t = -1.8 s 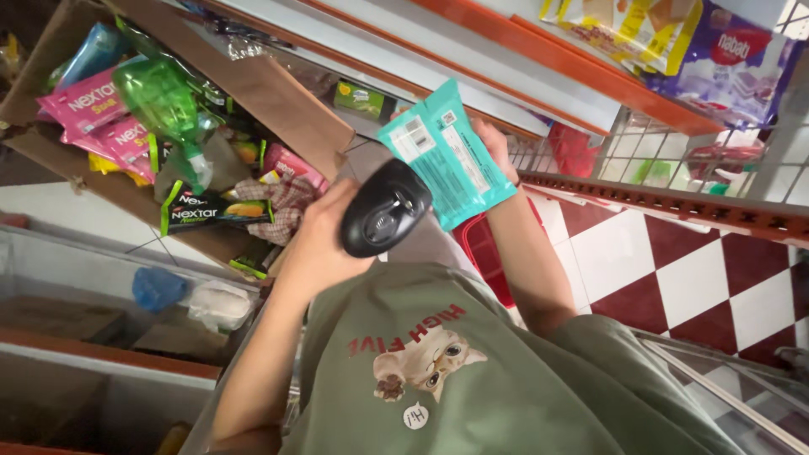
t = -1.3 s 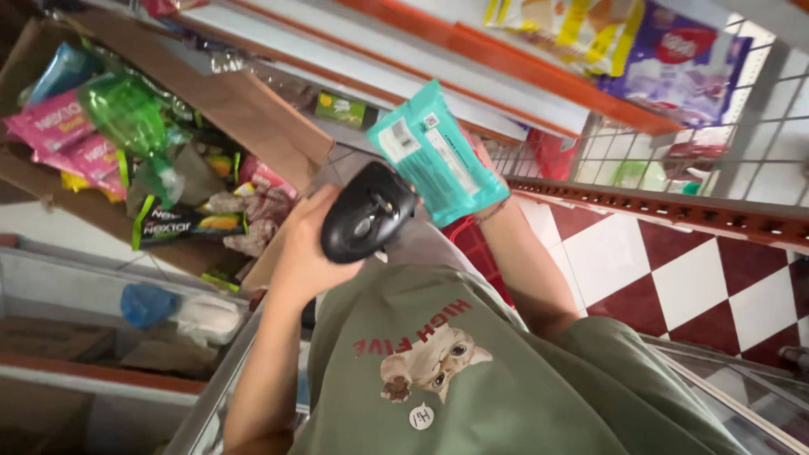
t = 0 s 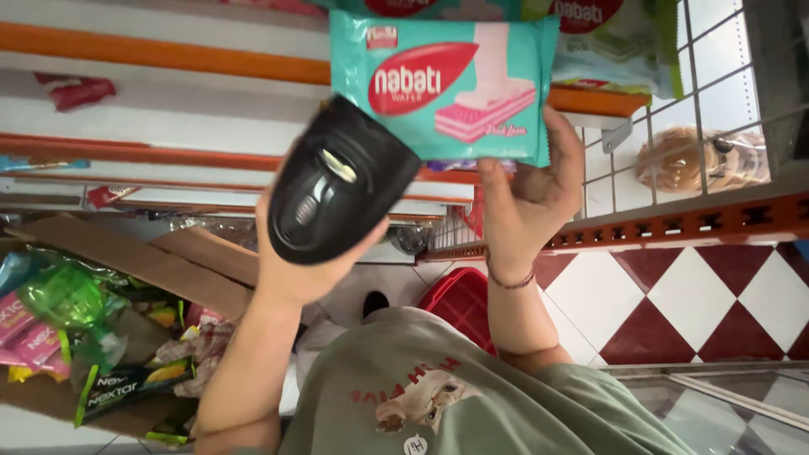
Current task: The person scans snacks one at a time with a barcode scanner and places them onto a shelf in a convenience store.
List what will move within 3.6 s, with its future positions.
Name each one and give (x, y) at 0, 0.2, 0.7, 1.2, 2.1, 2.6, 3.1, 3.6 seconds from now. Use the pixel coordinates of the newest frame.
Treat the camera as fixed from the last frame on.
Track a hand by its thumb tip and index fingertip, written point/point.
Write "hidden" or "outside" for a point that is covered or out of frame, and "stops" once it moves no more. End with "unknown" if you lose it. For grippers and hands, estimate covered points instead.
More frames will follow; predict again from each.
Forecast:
black barcode scanner: (339, 181) (330, 143) (374, 134) (324, 214) (135, 363) (145, 362) (164, 346) (173, 337)
teal Nabati wafer pack: (442, 88) (448, 55) (444, 40) (447, 35) hidden hidden hidden hidden
green spray bottle: (66, 301) (66, 301) (66, 301) (66, 301) (66, 301) (127, 287) (116, 307) (181, 270)
left hand: (383, 223)/(342, 158) (386, 190)/(364, 150) (415, 163)/(383, 106) (363, 249)/(321, 193) (163, 359)/(150, 361) (170, 360)/(159, 362) (188, 347)/(177, 348) (198, 336)/(196, 334)
right hand: (484, 154)/(552, 107) (502, 116)/(545, 89) (496, 102)/(524, 88) (452, 151)/(480, 136) (178, 325)/(166, 290) (192, 294)/(193, 280) (187, 282)/(189, 264) (197, 235)/(200, 226)

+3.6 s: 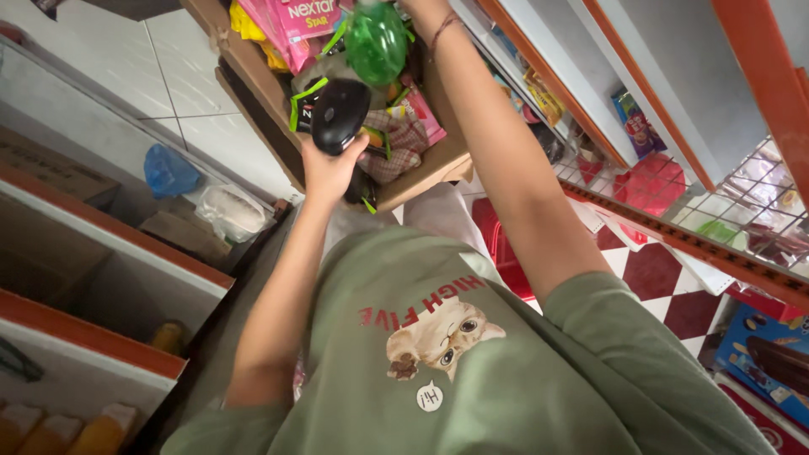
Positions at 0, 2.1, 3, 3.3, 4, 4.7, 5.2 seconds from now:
black barcode scanner: (339, 115) (307, 40) (347, 121) (349, 137) (455, 168) (710, 257) (765, 186)
green spray bottle: (375, 43) (393, 28) stops
red and white checkered cloth: (394, 143) (354, 36) outside stops
yellow Tango wafer pack: hidden (385, 128) (389, 117) (431, 106) (512, 119) (706, 159) (739, 186)
left hand: (366, 137)/(358, 130) (329, 63)/(291, 20) (368, 138)/(346, 113) (373, 156)/(353, 132) (461, 193)/(458, 146) (698, 308)/(745, 198) (745, 240)/(777, 194)

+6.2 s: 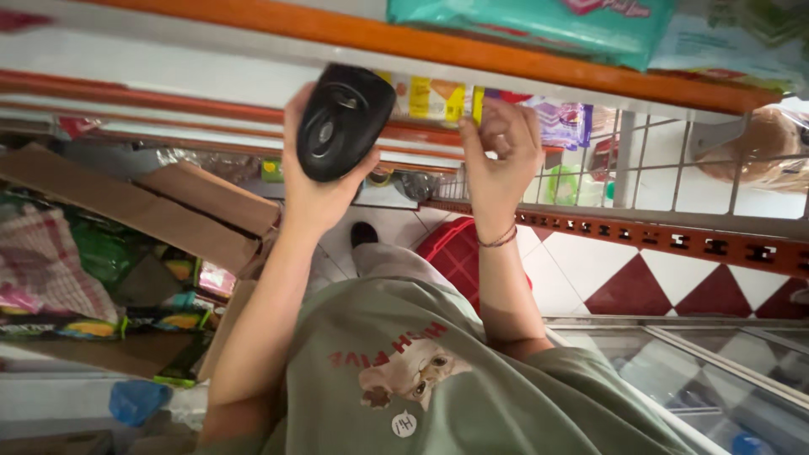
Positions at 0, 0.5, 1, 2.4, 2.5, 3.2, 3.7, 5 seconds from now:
black barcode scanner: (343, 123) (231, 246) (129, 309) (112, 317) (106, 323) (307, 279) (299, 260) (198, 40)
yellow Tango wafer pack: (427, 100) (416, 35) stops
pink Nabati wafer pack: (215, 281) (215, 281) (198, 260) (229, 249) (233, 241) (321, 190) (355, 188) outside
left hand: (378, 158)/(328, 92) (255, 261)/(237, 245) (156, 305)/(151, 304) (140, 325)/(129, 312) (139, 337)/(115, 315) (314, 302)/(303, 281) (341, 285)/(310, 227) (275, 93)/outside
right hand: (469, 122)/(485, 103) (302, 196)/(297, 184) (206, 265)/(194, 250) (215, 243)/(205, 255) (230, 225)/(201, 239) (357, 179)/(315, 161) (375, 245)/(344, 174) (434, 15)/outside

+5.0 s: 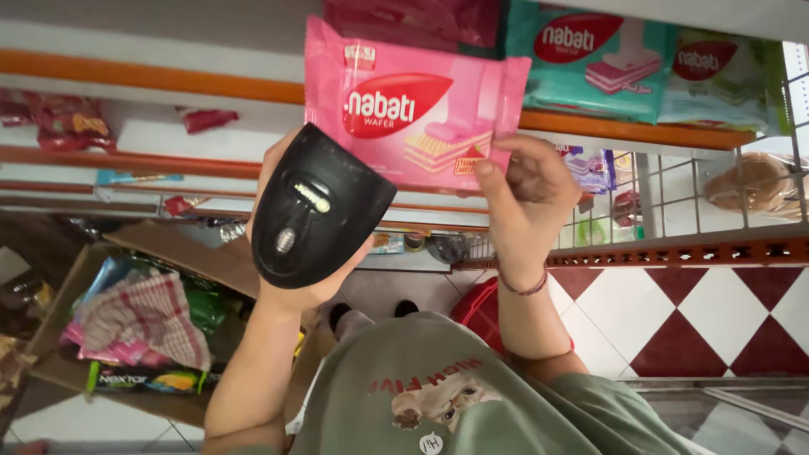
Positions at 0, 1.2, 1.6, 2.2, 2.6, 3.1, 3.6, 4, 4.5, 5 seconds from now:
black barcode scanner: (319, 206) (422, 119) (419, 120) (384, 139) (289, 301) (203, 369) (201, 364) (192, 369) (174, 399) (200, 394)
pink Nabati wafer pack: (415, 111) (457, 43) (455, 49) (429, 82) stops
yellow Wafello wafer pack: (272, 336) (272, 336) (272, 336) (272, 336) (272, 336) (272, 336) (263, 309) (265, 305) (209, 348) (252, 353)
left hand: (369, 234)/(317, 154) (426, 149)/(420, 82) (423, 152)/(416, 93) (393, 175)/(378, 125) (304, 315)/(286, 299) (220, 372)/(205, 375) (217, 366)/(203, 368) (206, 366)/(193, 369) (190, 399)/(190, 383) (207, 415)/(223, 359)
right hand: (483, 162)/(511, 135) (507, 105)/(519, 79) (504, 114)/(514, 97) (481, 145)/(499, 113) (328, 243)/(324, 228) (240, 336)/(229, 331) (259, 333)/(266, 315) (262, 328)/(273, 317) (224, 347)/(225, 335) (255, 348)/(241, 340)

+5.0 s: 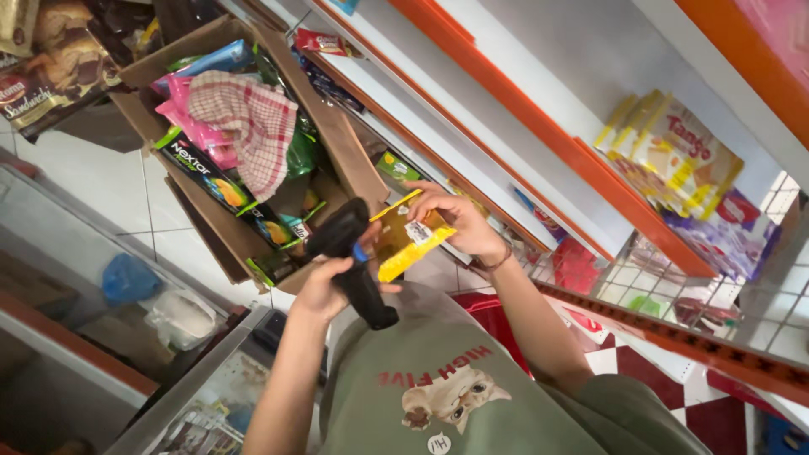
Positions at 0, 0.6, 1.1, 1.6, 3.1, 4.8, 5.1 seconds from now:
black barcode scanner: (344, 240) (453, 238) (489, 233) (544, 219) outside outside (779, 244)
yellow Wafello wafer pack: (407, 235) (493, 182) (571, 186) (611, 193) outside outside hidden
left hand: (349, 263)/(373, 223) (467, 271)/(456, 235) (501, 260)/(494, 237) (555, 251)/(554, 214) outside outside (766, 269)/(793, 224)
right hand: (421, 232)/(417, 217) (506, 215)/(518, 171) (584, 215)/(597, 184) (613, 215)/(630, 196) outside outside outside

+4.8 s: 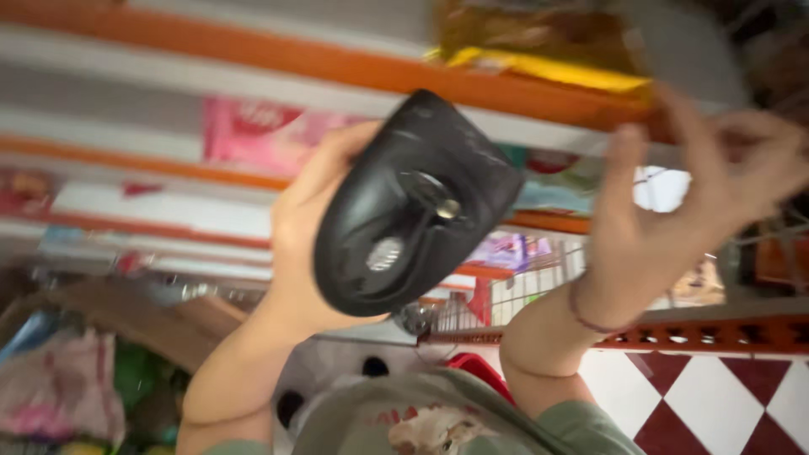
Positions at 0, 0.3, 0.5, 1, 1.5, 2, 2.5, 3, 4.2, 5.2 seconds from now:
black barcode scanner: (411, 202) (275, 330) (198, 362) (127, 424) (109, 435) (179, 420) (114, 426) (101, 379) (144, 385) outside
green spray bottle: (137, 385) (137, 385) (137, 385) (137, 385) (137, 385) (132, 359) (186, 362) (191, 374) (175, 387) hidden
red and white checkered cloth: (61, 392) (61, 392) (61, 392) (61, 392) (82, 381) (151, 404) (66, 433) hidden (101, 381) (101, 381)
brown Wafello wafer pack: (158, 430) (158, 430) (158, 430) (158, 430) (158, 430) (158, 430) (158, 430) (158, 430) (225, 410) outside
left hand: (426, 246)/(398, 164) (289, 353)/(264, 313) (225, 384)/(188, 350) (150, 420)/(142, 422) (136, 437)/(128, 429) (198, 428)/(192, 414) (138, 428)/(118, 427) (111, 369)/(83, 373) (153, 403)/(122, 378) outside/(119, 442)
right hand: (618, 143)/(653, 117) (514, 199)/(522, 182) (251, 275)/(264, 246) (117, 374)/(96, 327) (158, 387)/(149, 387) (158, 371)/(145, 332) (192, 352)/(193, 330) (230, 356)/(232, 342) (262, 407)/(272, 387) (186, 445)/(151, 434)

